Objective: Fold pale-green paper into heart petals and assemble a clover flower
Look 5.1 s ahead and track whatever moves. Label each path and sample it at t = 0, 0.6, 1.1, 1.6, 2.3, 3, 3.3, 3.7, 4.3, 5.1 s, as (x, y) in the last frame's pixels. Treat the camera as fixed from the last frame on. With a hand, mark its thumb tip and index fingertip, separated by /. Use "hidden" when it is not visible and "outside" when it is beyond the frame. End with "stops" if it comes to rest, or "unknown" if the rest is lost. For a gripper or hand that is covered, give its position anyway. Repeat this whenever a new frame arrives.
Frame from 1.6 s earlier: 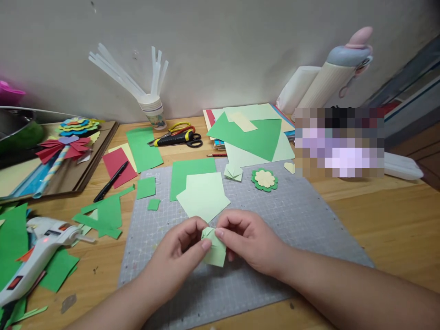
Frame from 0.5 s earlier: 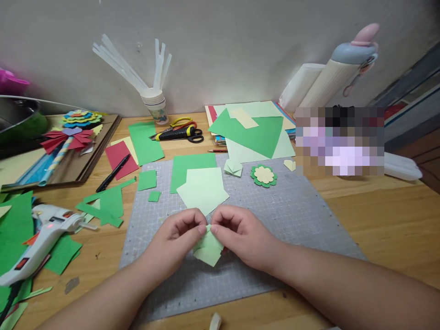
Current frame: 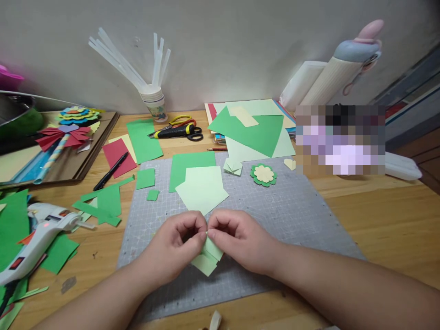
folded pale-green paper heart petal: (208, 254) (210, 254) (201, 244) (220, 209) hidden hidden (229, 164) stops
pale-green square paper sheet: (202, 194) (202, 194) (202, 194) (202, 194) (201, 195) (205, 187) (210, 211) (203, 205) (204, 215) (203, 222)
left hand: (209, 233)/(201, 244) (209, 231)/(201, 246) (200, 221)/(193, 234) (186, 208)/(191, 211) (189, 214)/(197, 209) (192, 219)/(184, 184) (194, 221)/(203, 219) (189, 212)/(182, 223) (196, 216)/(177, 226) (202, 216)/(200, 229)
right hand: (209, 234)/(215, 242) (208, 235)/(219, 242) (208, 229)/(218, 238) (227, 202)/(234, 206) (217, 179)/(214, 171) (213, 182)/(217, 165) (221, 193)/(217, 183) (220, 198)/(208, 205) (209, 210)/(208, 214) (209, 213)/(208, 220)

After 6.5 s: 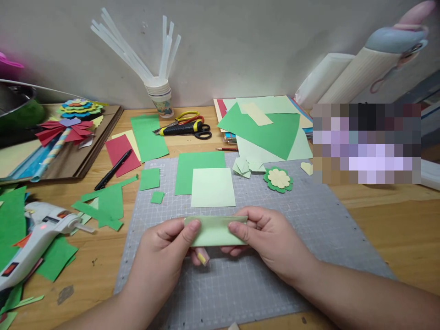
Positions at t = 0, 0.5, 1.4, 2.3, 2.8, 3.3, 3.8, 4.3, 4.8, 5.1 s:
pale-green square paper sheet: (216, 231) (213, 228) (213, 228) (223, 281) (221, 252) (222, 264) (225, 276) (227, 270) (223, 252) (219, 247)
left hand: (204, 220)/(205, 249) (200, 218)/(204, 243) (200, 218)/(204, 241) (221, 251)/(218, 261) (222, 248)/(206, 253) (219, 244)/(203, 253) (205, 240)/(200, 266) (205, 238)/(195, 253) (196, 218)/(200, 220) (211, 231)/(194, 259)
right hand: (224, 225)/(228, 230) (226, 228)/(233, 230) (226, 226)/(237, 230) (226, 269)/(245, 278) (228, 245)/(246, 262) (224, 253)/(247, 264) (227, 259)/(248, 266) (228, 251)/(249, 263) (227, 237)/(245, 256) (227, 239)/(240, 258)

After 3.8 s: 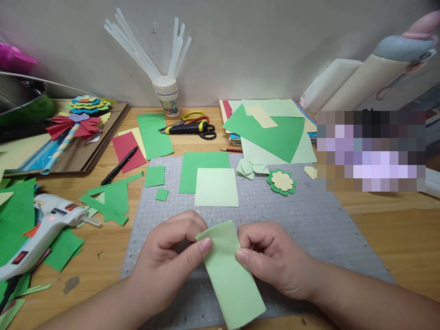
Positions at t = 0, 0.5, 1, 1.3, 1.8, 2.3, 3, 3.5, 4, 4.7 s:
pale-green square paper sheet: (230, 272) (231, 267) (227, 249) (224, 245) (226, 237) (230, 227) (226, 236) (226, 236) (229, 254) (235, 231)
left hand: (211, 237)/(205, 261) (211, 235)/(200, 249) (202, 215)/(205, 217) (216, 228)/(199, 255) (216, 230)/(203, 259) (220, 235)/(204, 268) (219, 231)/(202, 262) (218, 232)/(212, 255) (230, 261)/(222, 221) (207, 240)/(232, 235)
right hand: (232, 255)/(251, 264) (233, 249)/(253, 261) (232, 235)/(248, 254) (232, 237)/(244, 256) (234, 229)/(245, 249) (239, 218)/(246, 240) (235, 229)/(245, 249) (227, 241)/(229, 244) (218, 282)/(240, 282) (238, 217)/(224, 210)

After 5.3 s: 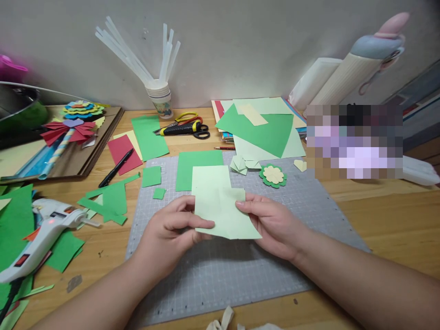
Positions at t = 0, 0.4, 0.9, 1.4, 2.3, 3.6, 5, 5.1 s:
pale-green square paper sheet: (225, 214) (216, 216) (216, 221) (216, 224) (219, 230) (216, 223) (229, 279) (222, 261)
left hand: (210, 229)/(217, 227) (203, 215)/(191, 225) (209, 219)/(199, 194) (210, 218)/(210, 224) (210, 216)/(211, 227) (206, 212)/(204, 226) (221, 240)/(218, 255) (217, 229)/(216, 230)
right hand: (233, 204)/(219, 192) (245, 201)/(217, 196) (225, 218)/(222, 224) (223, 222)/(222, 223) (224, 219)/(225, 224) (224, 221)/(228, 224) (227, 262)/(240, 264) (224, 247)/(239, 253)

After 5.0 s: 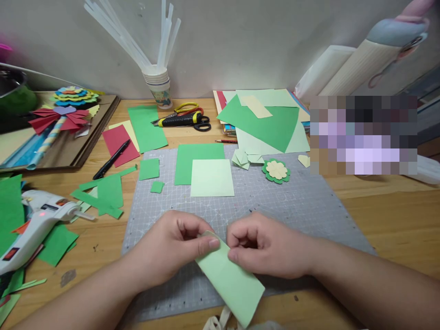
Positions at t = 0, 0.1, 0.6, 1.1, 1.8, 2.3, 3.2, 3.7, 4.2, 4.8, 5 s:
pale-green square paper sheet: (229, 278) (222, 259) (227, 223) (218, 235) (220, 244) (217, 235) (224, 216) (223, 216) (222, 245) (232, 221) (232, 225)
left hand: (221, 237)/(218, 252) (218, 226)/(216, 226) (210, 215)/(200, 230) (220, 225)/(207, 235) (202, 212)/(195, 233) (217, 224)/(209, 245) (211, 224)/(196, 253) (204, 216)/(199, 229) (209, 221)/(212, 208) (199, 226)/(212, 224) (206, 236)/(215, 248)
right hand: (227, 259)/(241, 262) (224, 244)/(240, 250) (232, 211)/(245, 226) (225, 230)/(241, 242) (224, 233)/(242, 244) (227, 227)/(237, 243) (235, 210)/(243, 228) (224, 220)/(233, 231) (217, 252)/(239, 257) (235, 195)/(236, 200) (232, 193)/(234, 199)

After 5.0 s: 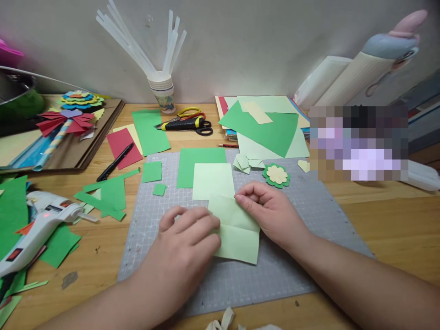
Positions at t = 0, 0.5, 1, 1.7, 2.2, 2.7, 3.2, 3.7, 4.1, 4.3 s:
pale-green square paper sheet: (234, 228) (209, 216) (210, 216) (212, 216) (213, 215) (215, 214) (215, 215) (215, 215) (210, 215) (209, 216)
left hand: (208, 238)/(217, 251) (198, 236)/(202, 248) (208, 230)/(200, 243) (204, 224)/(195, 236) (204, 225)/(194, 235) (204, 228)/(220, 228) (207, 225)/(220, 226) (205, 224)/(220, 226) (212, 249)/(217, 238) (193, 251)/(195, 254)
right hand: (234, 196)/(236, 202) (229, 234)/(228, 239) (228, 223)/(233, 230) (230, 215)/(234, 220) (231, 216)/(235, 221) (232, 215)/(234, 219) (221, 250)/(210, 238) (248, 243)/(235, 229) (247, 246)/(234, 235) (247, 244)/(235, 235)

